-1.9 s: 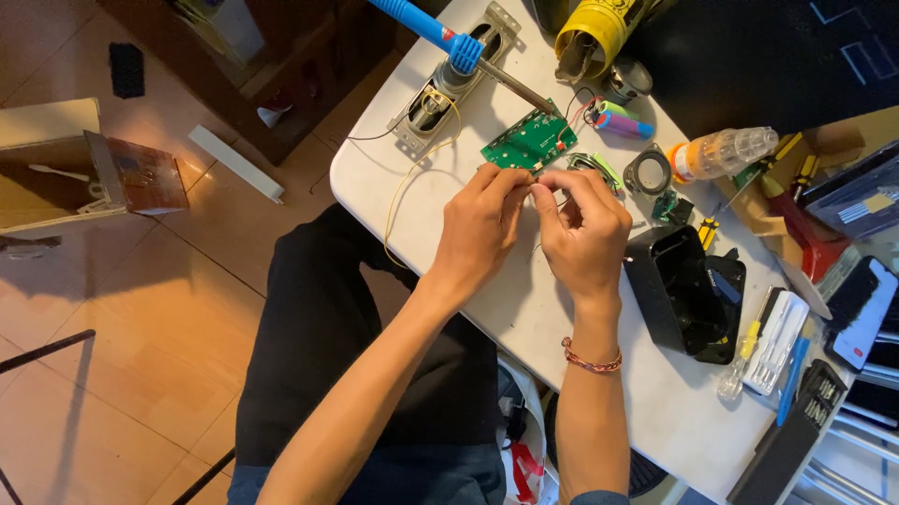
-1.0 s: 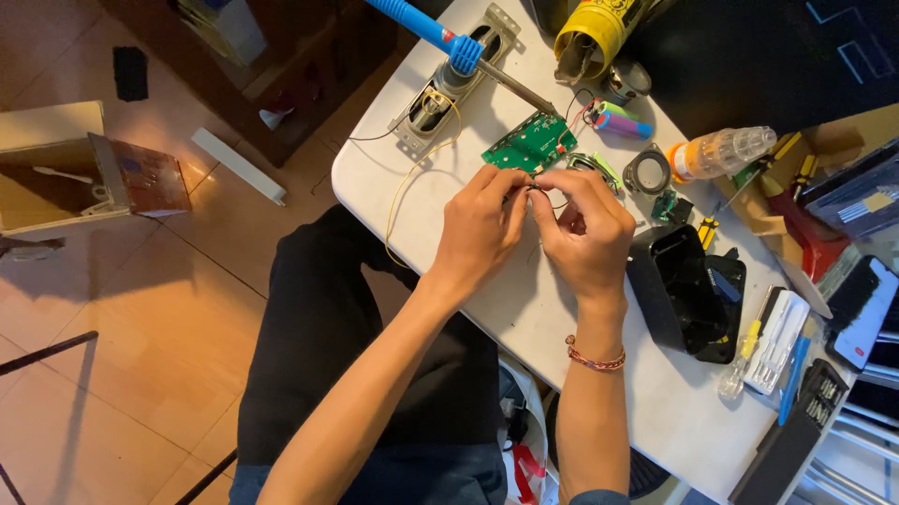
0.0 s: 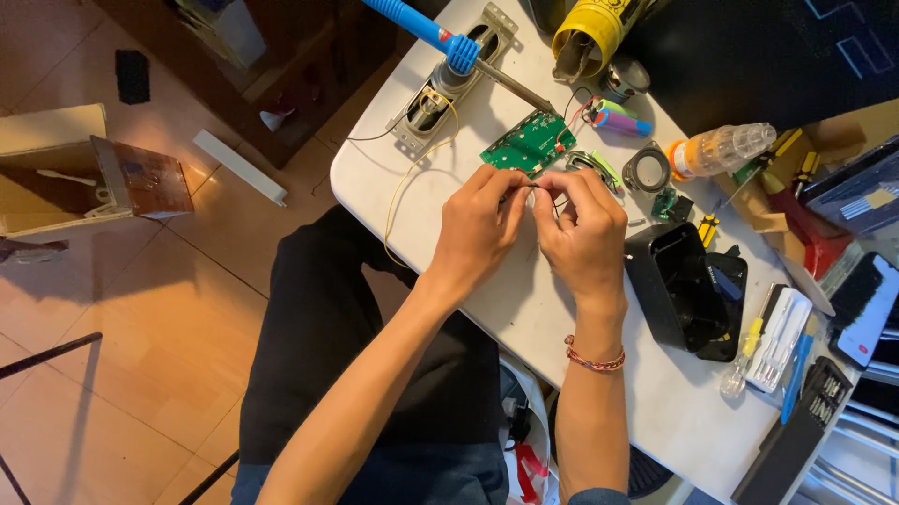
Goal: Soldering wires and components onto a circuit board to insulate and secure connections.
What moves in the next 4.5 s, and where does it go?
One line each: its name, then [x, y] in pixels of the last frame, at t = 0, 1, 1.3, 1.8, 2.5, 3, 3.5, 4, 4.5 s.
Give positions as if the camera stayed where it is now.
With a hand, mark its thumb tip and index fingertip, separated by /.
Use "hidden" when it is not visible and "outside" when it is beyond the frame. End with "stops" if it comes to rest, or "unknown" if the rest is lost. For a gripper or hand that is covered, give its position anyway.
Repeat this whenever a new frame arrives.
thin red and black wires: [535, 187] [534, 194] [543, 195] [550, 199] [550, 201] [563, 216] [571, 218] stops
left hand: [524, 187]/[524, 188] [522, 197]/[529, 191] [523, 197]/[531, 194] [526, 195]/[529, 194] [527, 200]/[535, 200] [520, 199]/[538, 188] [516, 212]/[534, 196] [518, 216]/[532, 206] [511, 211]/[528, 201]
right hand: [544, 187]/[541, 183] [538, 196]/[541, 199] [542, 201]/[547, 205] [552, 200]/[545, 186] [545, 201]/[545, 199] [589, 196]/[591, 187] [668, 192]/[669, 179] [662, 191]/[664, 181] [612, 205]/[622, 203]

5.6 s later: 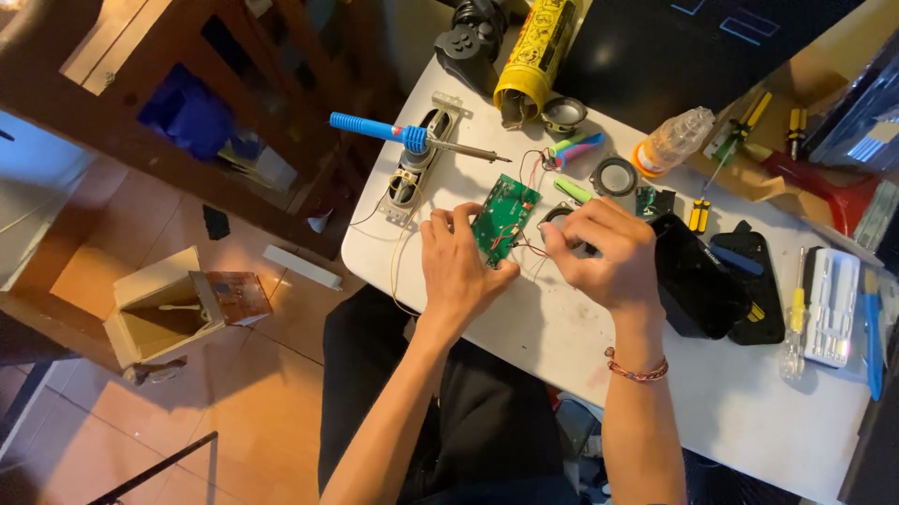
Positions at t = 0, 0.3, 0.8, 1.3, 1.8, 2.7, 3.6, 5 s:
left hand: [501, 266]/[478, 209] [505, 267]/[481, 208] [514, 252]/[487, 205] [511, 254]/[488, 204] [512, 257]/[488, 206] stops
right hand: [547, 219]/[569, 254] [526, 242]/[528, 247] [536, 244]/[525, 226] [534, 246]/[527, 228] [531, 243]/[527, 217] [529, 233]/[533, 214] [562, 216]/[545, 209] [524, 237]/[537, 234]

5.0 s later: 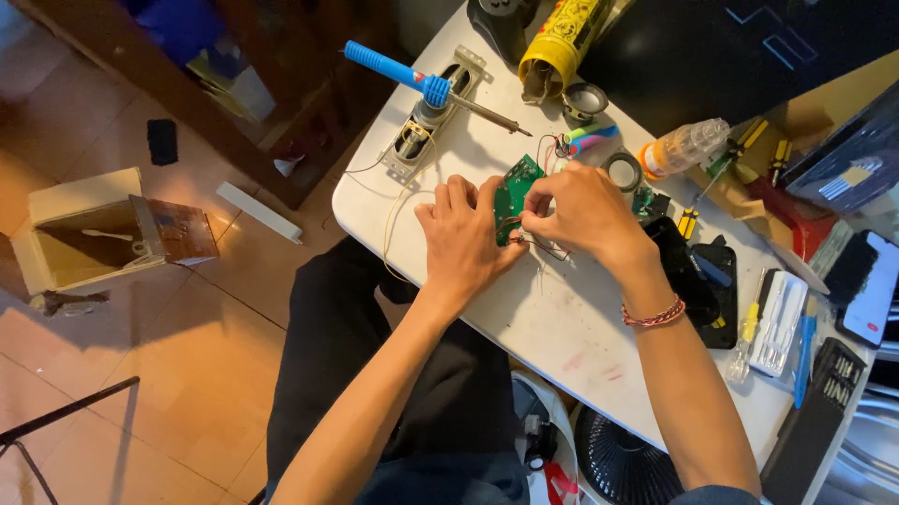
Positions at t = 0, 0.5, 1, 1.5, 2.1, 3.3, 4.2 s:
green circuit board: [515, 198] [518, 198] [520, 197] [519, 200] [524, 206] [527, 202] [539, 204]
thin red and black wires: [527, 227] [530, 225] [531, 232] [522, 227] [543, 235] [572, 250] [572, 250]
left hand: [514, 241]/[495, 180] [512, 243]/[497, 180] [515, 241]/[499, 182] [508, 239]/[501, 181] [519, 242]/[513, 188] [514, 240]/[507, 194] [521, 247]/[521, 190]
right hand: [523, 217]/[536, 216] [532, 208]/[536, 211] [566, 203]/[548, 199] [552, 210]/[546, 206] [582, 206]/[575, 208] [736, 241]/[728, 245] [785, 227]/[777, 226]

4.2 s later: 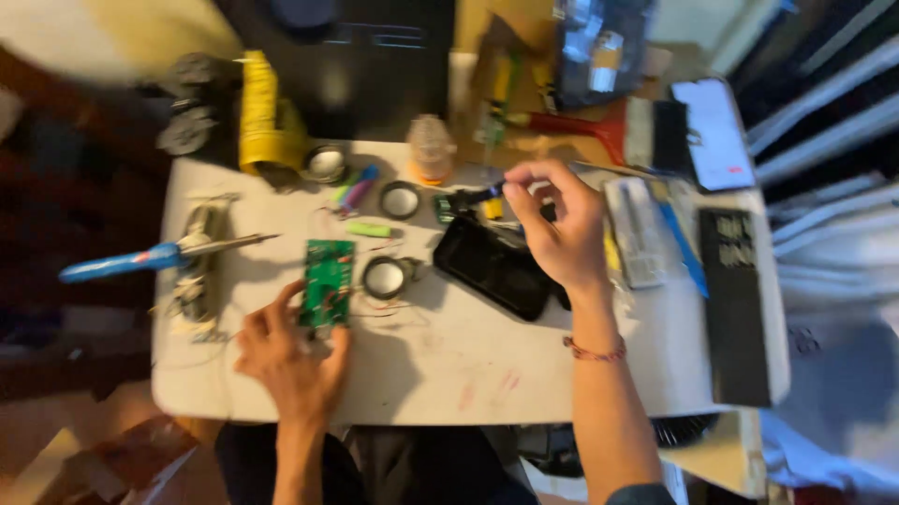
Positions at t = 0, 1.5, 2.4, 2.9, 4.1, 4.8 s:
thin red and black wires: [375, 310] [313, 334] [309, 334] [324, 340] [306, 336] [296, 346]
small black heat-shrink tube: [487, 192] hidden [285, 345] [300, 356] hidden [304, 323]
left hand: [338, 330]/[300, 284] [291, 342]/[293, 342] [289, 348]/[288, 344] [311, 354]/[305, 350] [292, 348]/[299, 353] [252, 369]/[254, 359]
right hand: [511, 183]/[510, 183] [298, 331]/[293, 349] [278, 351]/[277, 338] [304, 351]/[295, 357] [288, 345]/[291, 360] [301, 333]/[301, 305]

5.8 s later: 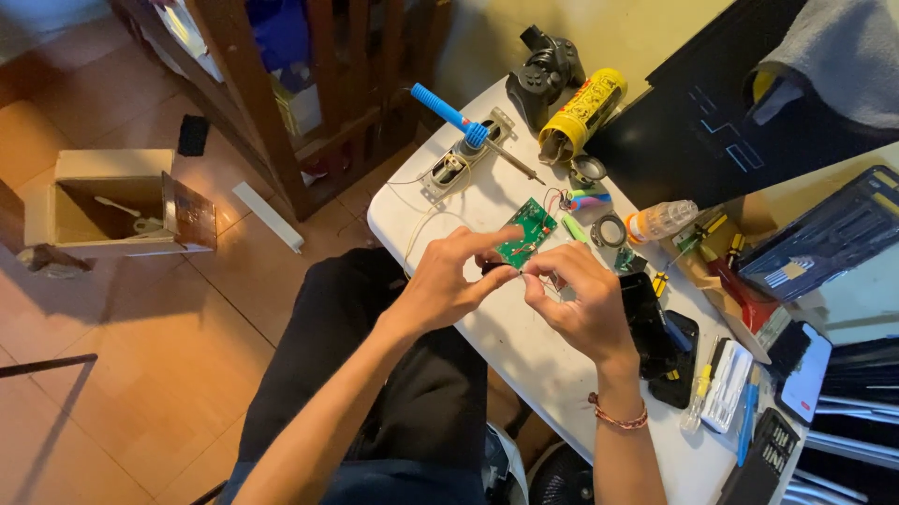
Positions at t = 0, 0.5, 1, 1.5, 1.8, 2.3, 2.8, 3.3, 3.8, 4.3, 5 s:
thin red and black wires: [523, 269] [512, 266] [530, 270] [546, 273] [546, 273] [535, 264] [531, 259] [532, 251] stops
small black heat-shrink tube: hidden hidden hidden [566, 252] [555, 254] [535, 255] [532, 254] hidden hidden hidden hidden
left hand: [511, 270]/[519, 230] [512, 261]/[507, 265] [505, 264]/[512, 273] [491, 231]/[492, 189] [539, 256]/[530, 190] [525, 253]/[516, 191] [510, 252]/[501, 183] [507, 261]/[516, 194] [514, 256]/[516, 193] [519, 250]/[532, 199] [496, 247]/[508, 187]
right hand: [527, 269]/[529, 280] [521, 259]/[520, 271] [515, 266]/[517, 265] [564, 254]/[570, 254] [559, 257]/[556, 257] [542, 251]/[550, 234] [538, 249]/[541, 253] [532, 250]/[540, 237] [538, 247]/[543, 239] [532, 247]/[541, 226] [530, 247]/[533, 246]

